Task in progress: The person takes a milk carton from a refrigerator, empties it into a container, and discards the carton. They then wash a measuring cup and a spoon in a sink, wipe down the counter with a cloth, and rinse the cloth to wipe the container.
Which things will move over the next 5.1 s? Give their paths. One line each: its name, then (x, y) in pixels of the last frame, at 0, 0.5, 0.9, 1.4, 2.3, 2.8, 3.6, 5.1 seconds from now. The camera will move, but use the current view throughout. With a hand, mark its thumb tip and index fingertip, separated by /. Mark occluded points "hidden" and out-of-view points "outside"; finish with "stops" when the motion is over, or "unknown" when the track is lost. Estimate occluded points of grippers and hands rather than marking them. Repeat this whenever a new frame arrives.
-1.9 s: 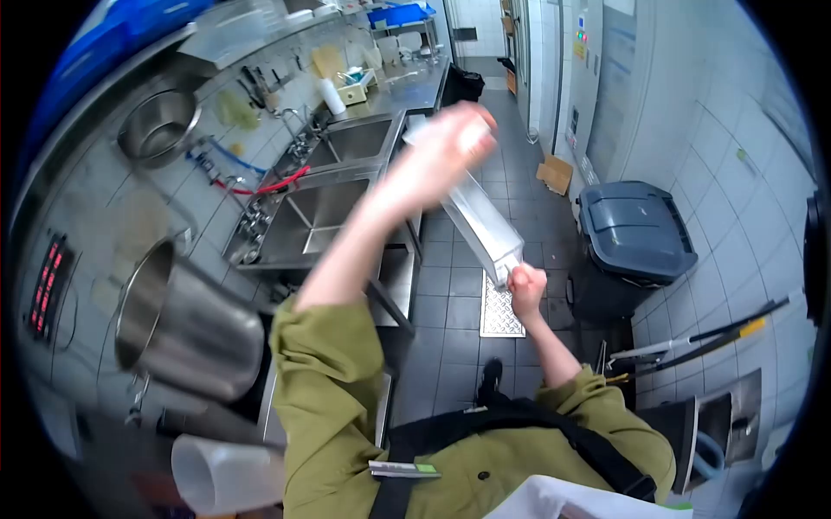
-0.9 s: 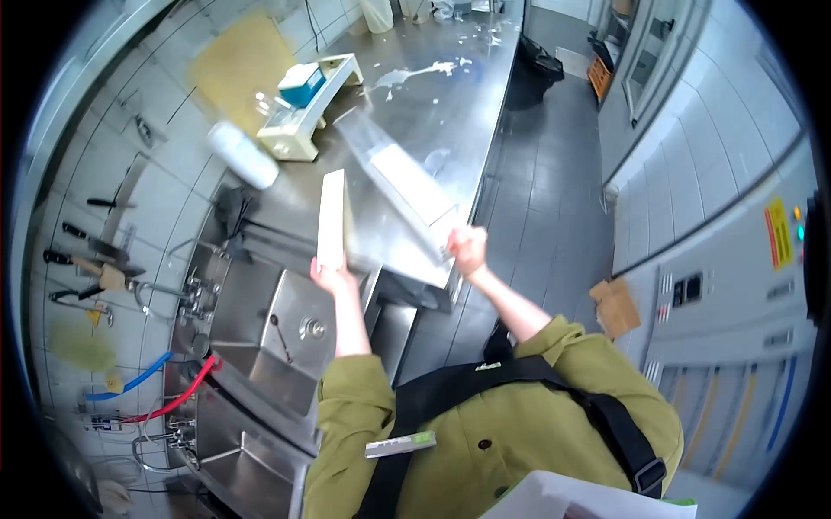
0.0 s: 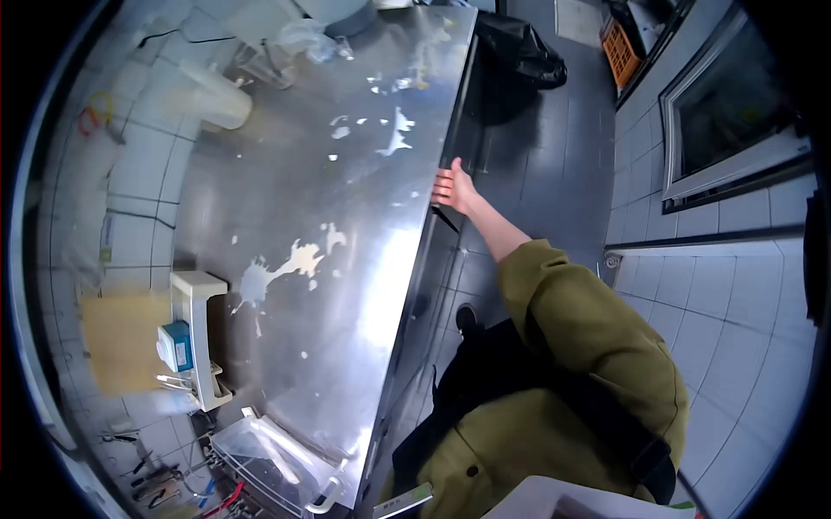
stainless steel refrigerator door: (457, 136) (557, 78) (564, 83) (544, 83) (446, 268) hidden hidden hidden
white milk carton: hidden (434, 161) (434, 161) (445, 152) (396, 478) outside (261, 512) (249, 514)
left hand: (389, 427)/(391, 426) (453, 173)/(446, 177) (451, 160)/(437, 161) (450, 158)/(433, 150) (386, 506)/(346, 512) outside outside/(255, 510) (268, 509)/(260, 512)
right hand: (455, 158)/(432, 175) (593, 123)/(602, 120) (618, 92)/(620, 77) (619, 93)/(625, 83) (391, 456)/(377, 448) (326, 505)/(339, 508) (247, 517)/(228, 491) outside/(216, 515)

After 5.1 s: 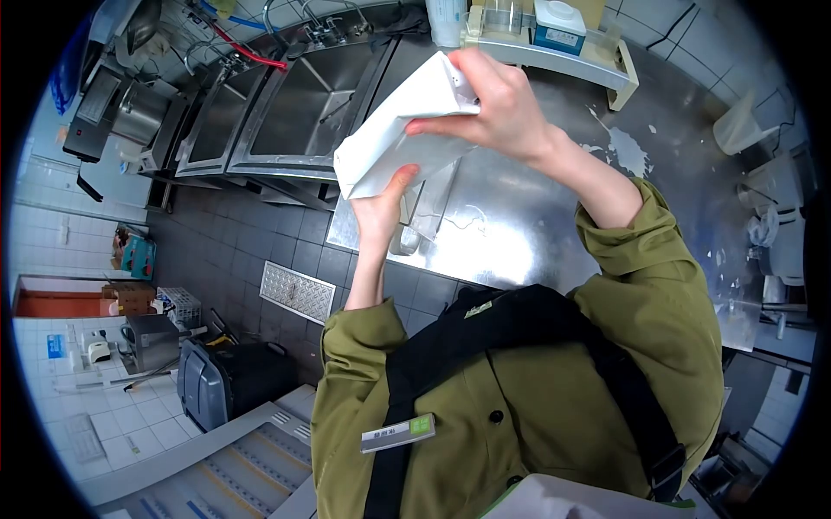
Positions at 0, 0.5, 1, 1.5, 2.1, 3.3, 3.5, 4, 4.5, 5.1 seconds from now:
clear plastic container with handle: (431, 201) (431, 201) (431, 201) (431, 201) (431, 201) (431, 201) (431, 201) (449, 154) (454, 156) (460, 159)
white milk carton: (403, 130) (401, 127) (392, 135) (395, 134) (372, 138) (389, 112) (461, 61) (493, 42) (508, 50) (533, 67)
left hand: (415, 169)/(386, 142) (404, 183)/(343, 154) (386, 180)/(342, 171) (380, 172)/(344, 173) (387, 180)/(341, 163) (390, 165)/(333, 147) (399, 189)/(339, 144) (394, 184)/(374, 146) (394, 181)/(380, 143) (397, 177)/(384, 138)
right hand: (418, 129)/(443, 67) (412, 113)/(406, 45) (421, 146)/(408, 105) (416, 139)/(410, 110) (409, 140)/(387, 58) (411, 102)/(404, 63) (464, 44)/(458, 9) (507, 39)/outside (522, 48)/(513, 8) (542, 49)/(542, 12)

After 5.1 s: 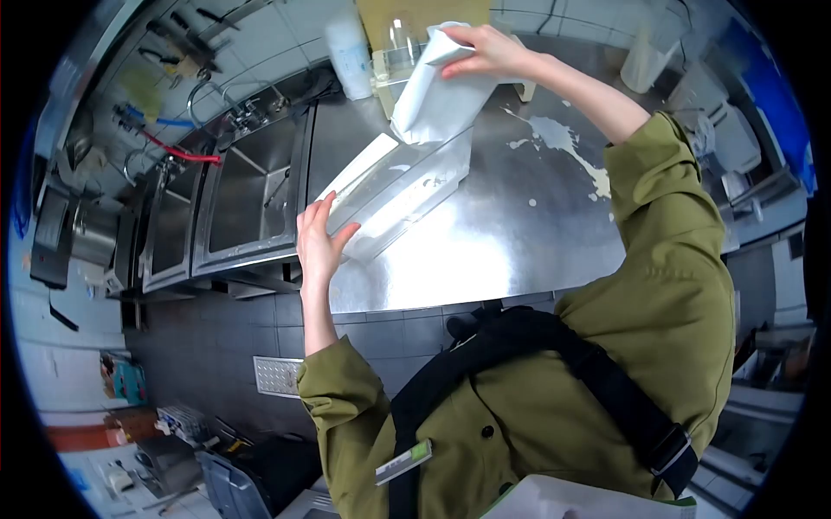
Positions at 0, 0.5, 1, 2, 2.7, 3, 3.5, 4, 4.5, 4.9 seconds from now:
white milk carton: (441, 88) (467, 101) (558, 141) (721, 308) hidden hidden hidden hidden hidden hidden
black garbage bag: hidden (710, 282) (710, 282) (723, 269) (726, 262) (719, 267) stops
printed cardboard milk box: hidden hidden hidden (733, 223) (733, 223) (733, 223) (714, 225) (743, 234) (784, 299) (781, 349)
left hand: (355, 228)/(333, 196) (340, 245)/(297, 206) (435, 238)/(407, 215) (740, 259)/(739, 256) (741, 269)/(740, 261) (748, 265)/(745, 264) (689, 213)/(686, 216) (728, 215)/(721, 220) (770, 282)/(765, 287) (775, 342)/(773, 346)
right hand: (444, 70)/(436, 37) (489, 70)/(493, 73) (585, 156)/(561, 166) (724, 321)/(718, 323) (747, 283)/(741, 284) (751, 259)/(747, 260) (725, 235)/(716, 234) (746, 238)/(739, 235) (775, 321)/(768, 318) (768, 374)/(765, 375)

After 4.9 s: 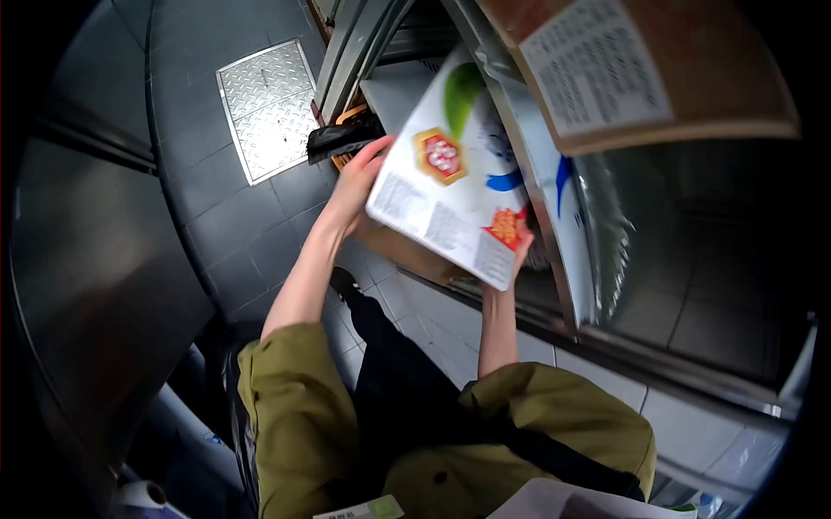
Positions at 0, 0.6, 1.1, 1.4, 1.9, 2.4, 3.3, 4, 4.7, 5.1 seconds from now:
printed cardboard milk box: (454, 175) (482, 123) (501, 303) hidden hidden hidden hidden hidden hidden hidden
left hand: (387, 152)/(396, 141) (463, 115)/(454, 97) (345, 467)/(351, 462) outside outside outside outside outside outside outside
right hand: (520, 224)/(505, 205) (456, 234)/(459, 227) (309, 448)/(304, 441) outside outside outside outside outside outside outside

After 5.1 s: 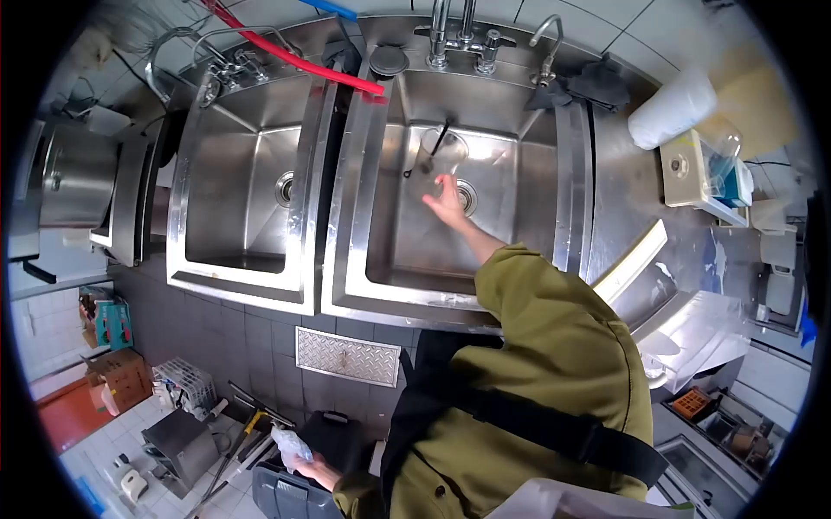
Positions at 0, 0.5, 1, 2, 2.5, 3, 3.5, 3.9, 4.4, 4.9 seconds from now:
crumpled clear plastic bag: (291, 448) (263, 370) (257, 375) (225, 340) (270, 461) (259, 418) (267, 483) hidden hidden hidden
clear measuring cup: (441, 152) (424, 160) stops
black measuring spoon: (440, 138) (428, 174) (433, 166) stops
gray trash bin lid: (288, 497) (288, 497) (288, 497) (288, 497) (288, 497) (288, 497) (292, 507) (290, 518) hidden hidden
left hand: (297, 458)/(292, 450) (259, 383)/(261, 376) (256, 382)/(258, 375) (237, 342)/(233, 335) (274, 458)/(251, 457) outside (412, 518)/(415, 516) (358, 497)/(356, 493) (433, 385)/(435, 376) (397, 140)/(407, 139)
right hand: (425, 198)/(439, 182) (434, 204)/(443, 186) (484, 67)/(501, 48) (717, 176)/(733, 187) (293, 465)/(271, 459) (261, 424)/(258, 405) (271, 487)/(268, 475) (308, 429)/(304, 421) (569, 358)/(574, 348) (517, 204)/(514, 198)

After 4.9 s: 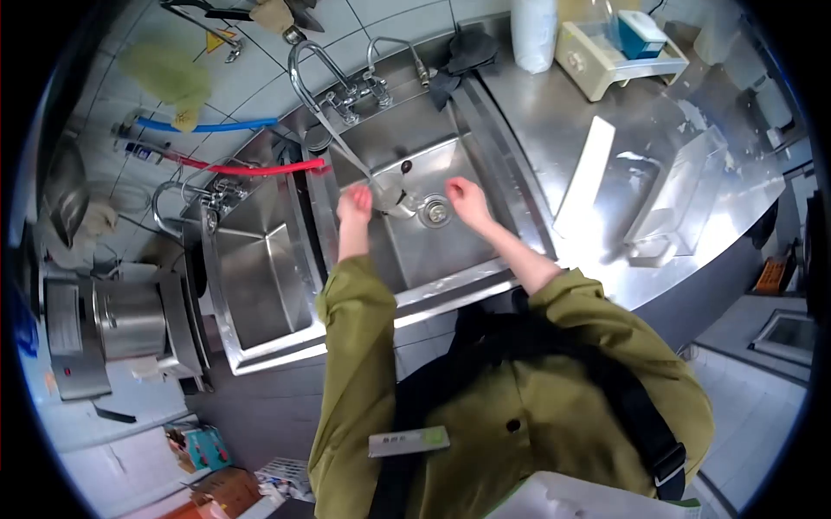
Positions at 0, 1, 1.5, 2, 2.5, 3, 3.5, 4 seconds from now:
clear plastic container with handle: (678, 197) (678, 197) (678, 197) (678, 197) (678, 197) (671, 211) (671, 206) (680, 219)
long white container lid: (584, 175) (585, 176) (721, 190) (704, 199) (696, 187) (694, 196) (674, 203) (702, 194)
left hand: (345, 190)/(354, 185) (480, 145)/(481, 145) (682, 100)/(680, 104) (720, 142)/(712, 132) (710, 128)/(702, 123) (715, 138)/(707, 128) (715, 141)/(708, 133) (712, 131)/(701, 120)
right hand: (443, 183)/(441, 180) (577, 196)/(606, 181) (704, 213)/(742, 201) (698, 196)/(724, 190) (692, 196)/(716, 184) (692, 200)/(716, 186) (737, 211)/(749, 205) (691, 241)/(727, 217)

